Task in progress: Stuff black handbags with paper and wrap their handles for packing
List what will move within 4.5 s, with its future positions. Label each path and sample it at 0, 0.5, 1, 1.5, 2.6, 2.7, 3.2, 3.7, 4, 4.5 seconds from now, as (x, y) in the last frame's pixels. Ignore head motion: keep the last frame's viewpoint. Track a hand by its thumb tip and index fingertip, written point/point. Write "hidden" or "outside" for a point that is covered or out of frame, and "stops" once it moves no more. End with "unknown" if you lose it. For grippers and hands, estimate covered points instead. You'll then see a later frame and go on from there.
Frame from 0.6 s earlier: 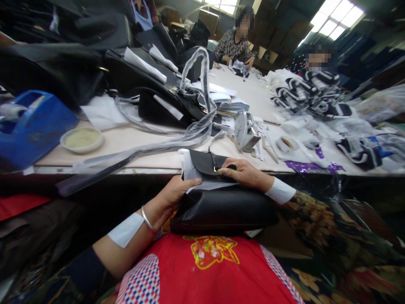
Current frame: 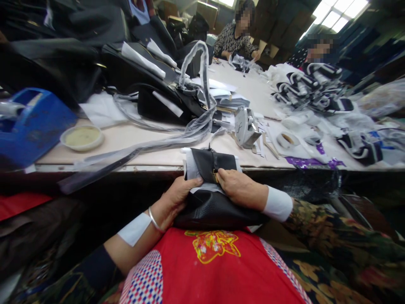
right hand: (225, 185)/(221, 185) (225, 178)/(218, 176) (225, 173)/(220, 173) (223, 184)/(219, 181) (227, 175)/(220, 175) (227, 174)/(220, 175) (227, 169)/(222, 173) (222, 188)/(218, 182) (220, 186)/(221, 180) (226, 181)/(221, 177)

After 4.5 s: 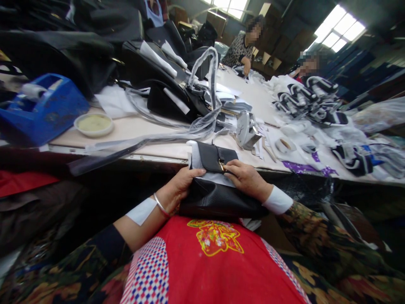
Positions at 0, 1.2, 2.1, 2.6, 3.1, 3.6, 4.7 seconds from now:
right hand: (226, 174)/(221, 171) (230, 163)/(228, 166) (228, 172)/(225, 174) (227, 173)/(229, 172) (230, 170)/(230, 171) (227, 170)/(229, 172) (229, 176)/(227, 174)

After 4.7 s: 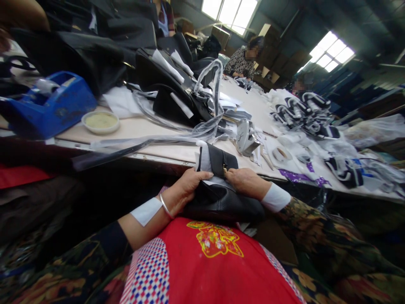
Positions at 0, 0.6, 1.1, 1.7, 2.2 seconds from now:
right hand: (229, 180)/(227, 179) (231, 175)/(229, 169) (233, 166)/(229, 166) (223, 179)/(217, 171) (223, 182)/(217, 175)

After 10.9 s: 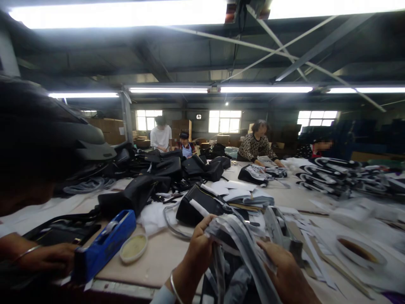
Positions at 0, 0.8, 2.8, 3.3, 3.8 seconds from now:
black handbag with plastic-wrapped strap: (231, 279) (231, 279) (231, 279) (231, 279) outside
left hand: (221, 227)/(221, 225) (216, 233)/(223, 229) unknown
right hand: (256, 262)/(254, 246) (267, 263)/(254, 256) (267, 236)/(268, 240) (274, 202)/(274, 199) outside

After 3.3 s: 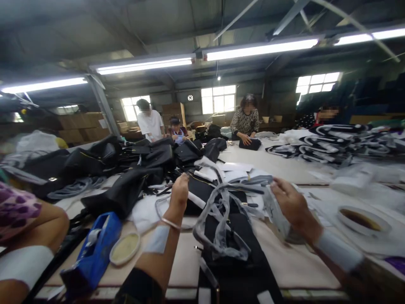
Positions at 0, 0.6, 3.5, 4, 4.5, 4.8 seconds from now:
black handbag with plastic-wrapped strap: (233, 258) outside hidden hidden (235, 278) (235, 278)
white foam sheet: hidden hidden hidden (397, 197) (303, 211) (231, 272)
left hand: (184, 178)/(187, 182) outside/(204, 289) unknown
right hand: (273, 187)/(272, 182) outside unknown

